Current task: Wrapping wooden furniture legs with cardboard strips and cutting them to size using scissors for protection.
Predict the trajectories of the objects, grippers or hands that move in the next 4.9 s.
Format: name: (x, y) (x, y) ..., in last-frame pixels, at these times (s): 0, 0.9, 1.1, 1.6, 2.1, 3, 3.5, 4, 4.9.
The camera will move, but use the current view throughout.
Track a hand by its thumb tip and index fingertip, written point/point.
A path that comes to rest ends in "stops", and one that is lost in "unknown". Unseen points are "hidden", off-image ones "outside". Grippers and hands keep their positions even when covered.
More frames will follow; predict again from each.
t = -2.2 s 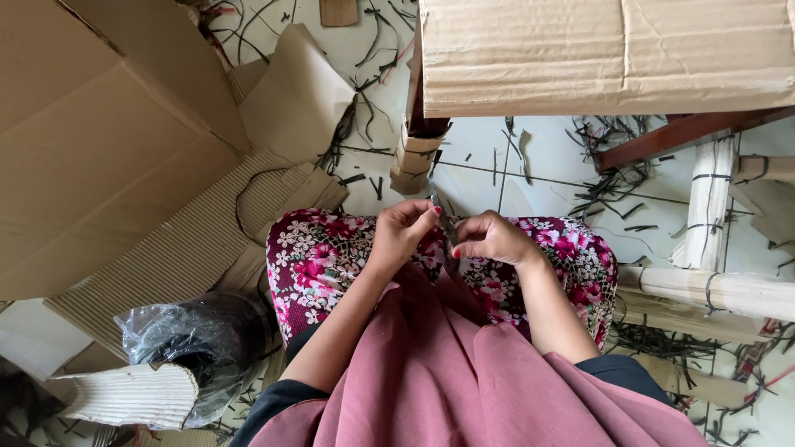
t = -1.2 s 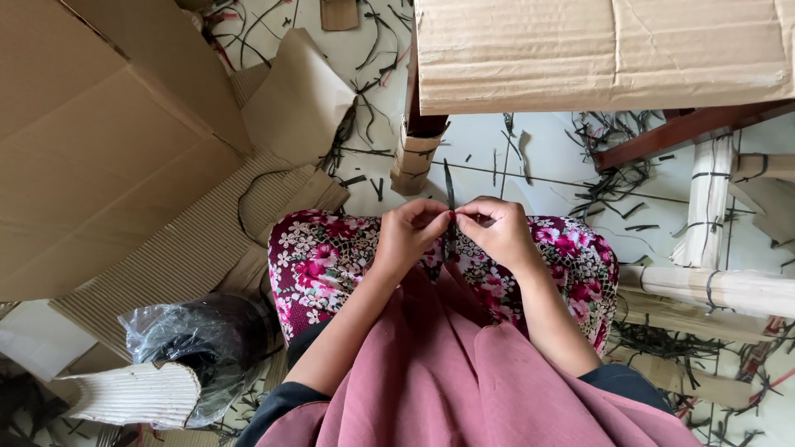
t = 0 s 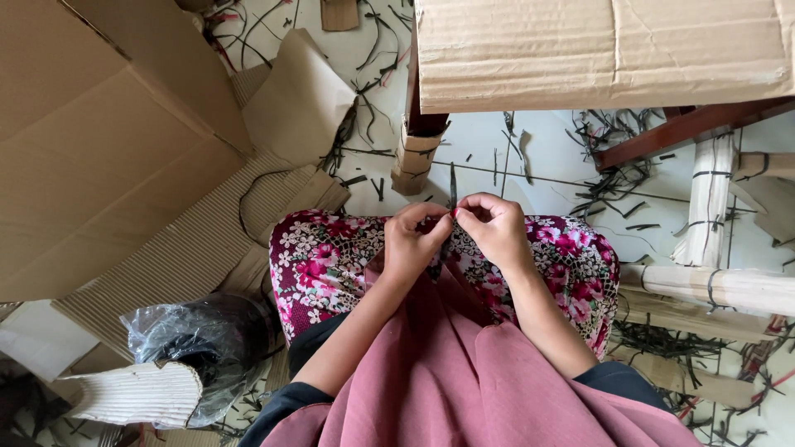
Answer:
black plastic tie string: (452, 209) (454, 209) (453, 209) (446, 212) (447, 215) (449, 200) (437, 218) (425, 220) (456, 171)
left hand: (446, 215)/(448, 211) (451, 215)/(450, 212) (450, 213)/(450, 213) (442, 216)/(447, 219) (436, 214)/(445, 222) (349, 210)/(349, 212) (420, 230)/(420, 205) (423, 229)/(424, 218) (385, 202)/(385, 187)
right hand: (456, 213)/(455, 211) (455, 220)/(456, 216) (458, 220)/(456, 216) (451, 222)/(447, 220) (460, 217)/(457, 212) (560, 178)/(559, 174) (471, 212)/(462, 205) (430, 230)/(426, 219) (497, 183)/(496, 177)

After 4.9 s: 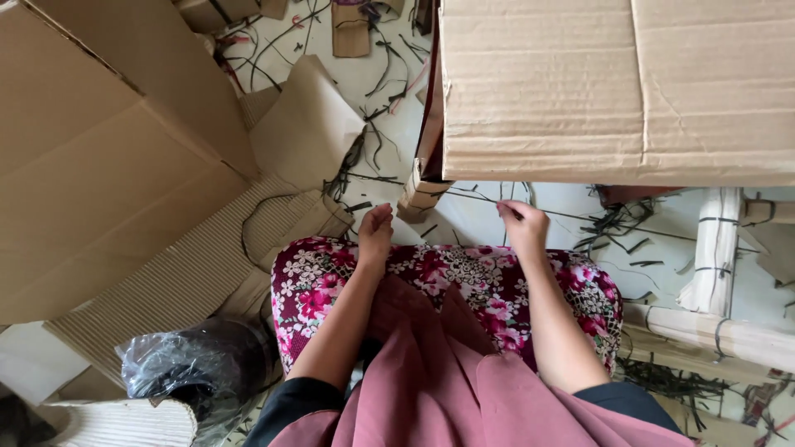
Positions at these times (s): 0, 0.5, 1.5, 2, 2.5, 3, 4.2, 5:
black plastic tie string: (460, 194) (440, 204) (399, 197) (406, 204) (391, 205) (395, 213) (416, 233) (420, 226)
left hand: (387, 221)/(387, 206) (376, 213)/(373, 202) (376, 208)/(375, 188) (388, 206)/(387, 203) (370, 204)/(372, 205) (379, 215)/(381, 216) (398, 221)/(398, 217) (411, 233)/(422, 220)
right hand: (499, 207)/(499, 202) (449, 217)/(462, 211) (478, 191)/(478, 198) (486, 212)/(492, 217) (446, 206)/(448, 207) (459, 177)/(456, 183) (430, 235)/(429, 231) (423, 243)/(425, 242)

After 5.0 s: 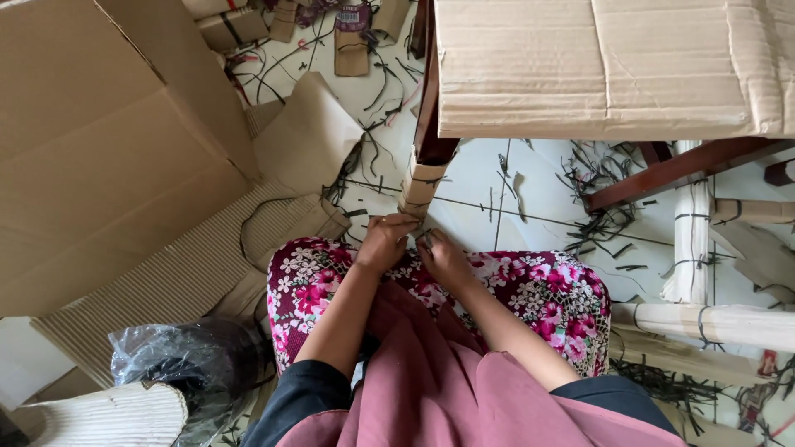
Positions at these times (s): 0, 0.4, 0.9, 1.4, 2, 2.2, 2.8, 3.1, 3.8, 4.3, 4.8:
black plastic tie string: (417, 228) (420, 219) (421, 220) (418, 217) (413, 221) (408, 223) (409, 231) (410, 231) (418, 221) (428, 215) (426, 219)
left hand: (408, 236)/(419, 223) (416, 230)/(417, 222) (418, 227)/(421, 224) (415, 226)/(419, 226) (412, 222)/(406, 218) (403, 220)/(400, 217) (402, 220)/(398, 221) (404, 236)/(405, 233) (402, 233)/(400, 239) (419, 225)/(423, 231) (415, 225)/(412, 224)
right hand: (420, 244)/(422, 245) (417, 245)/(417, 240) (420, 246)/(418, 241) (429, 231)/(421, 221) (426, 230)/(417, 219) (427, 232)/(412, 223) (423, 230)/(414, 225) (419, 230)/(417, 227) (438, 207)/(434, 206) (437, 204)/(435, 202) (439, 221)/(437, 222)

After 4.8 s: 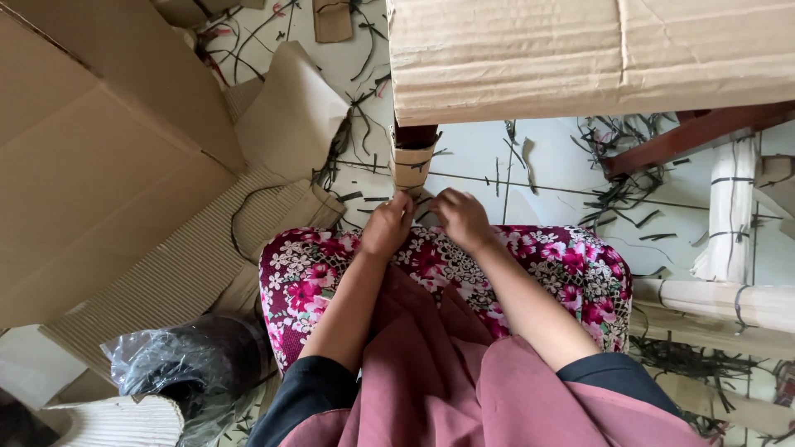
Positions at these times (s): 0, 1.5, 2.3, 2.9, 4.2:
left hand: (409, 211)/(405, 210) (401, 203)/(391, 202) (389, 209)/(395, 207) (401, 204)/(405, 204) (434, 230)/(408, 224)
right hand: (435, 205)/(434, 206) (420, 212)/(414, 214) (429, 197)/(436, 193) (414, 228)/(425, 224) (490, 220)/(487, 211)

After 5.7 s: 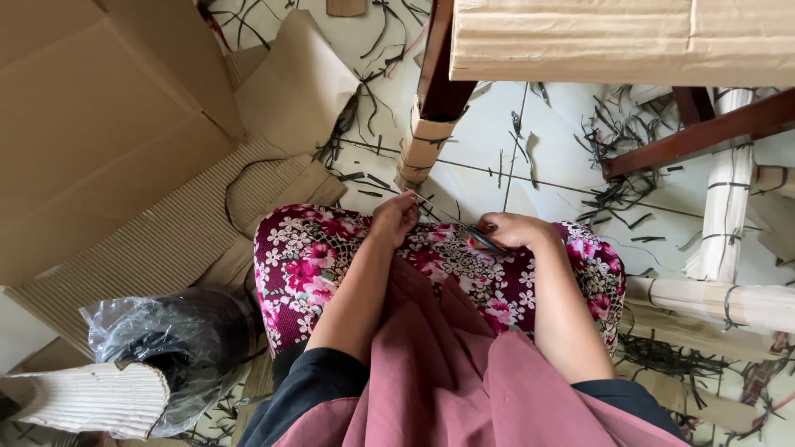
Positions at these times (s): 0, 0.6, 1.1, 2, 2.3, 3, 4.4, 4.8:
black-handled scissors: (467, 231) (456, 224) (463, 226) (452, 199) (475, 205) stops
left hand: (412, 197)/(411, 193) (412, 205)/(410, 199) (411, 210)/(411, 204) (448, 240)/(454, 236) (445, 235)/(451, 229) (430, 140)/(413, 105) (454, 137)/(438, 103) (305, 234)/(307, 219)
right hand: (463, 252)/(476, 243) (459, 242)/(470, 234) (464, 246)/(471, 239) (465, 208)/(440, 198) (451, 208)/(419, 192) (519, 193)/(524, 177) (682, 13)/outside (365, 258)/(358, 249)

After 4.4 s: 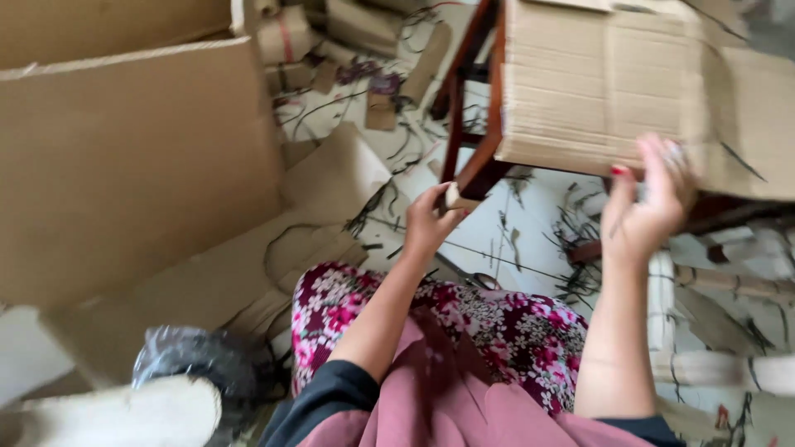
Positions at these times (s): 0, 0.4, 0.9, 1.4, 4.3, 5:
short folded cardboard strip: (381, 104) (381, 104) (381, 104) (381, 104) (320, 111) (418, 212)
left hand: (460, 214)/(450, 187) (328, 281)/(334, 268) (283, 279)/(274, 269) (295, 288)/(286, 289) (305, 270)/(304, 236) (401, 187)/(387, 133)
right hand: (623, 162)/(639, 140) (394, 303)/(391, 295) (311, 296)/(299, 281) (337, 158)/(348, 138) (327, 148)/(331, 156) (414, 250)/(409, 240)

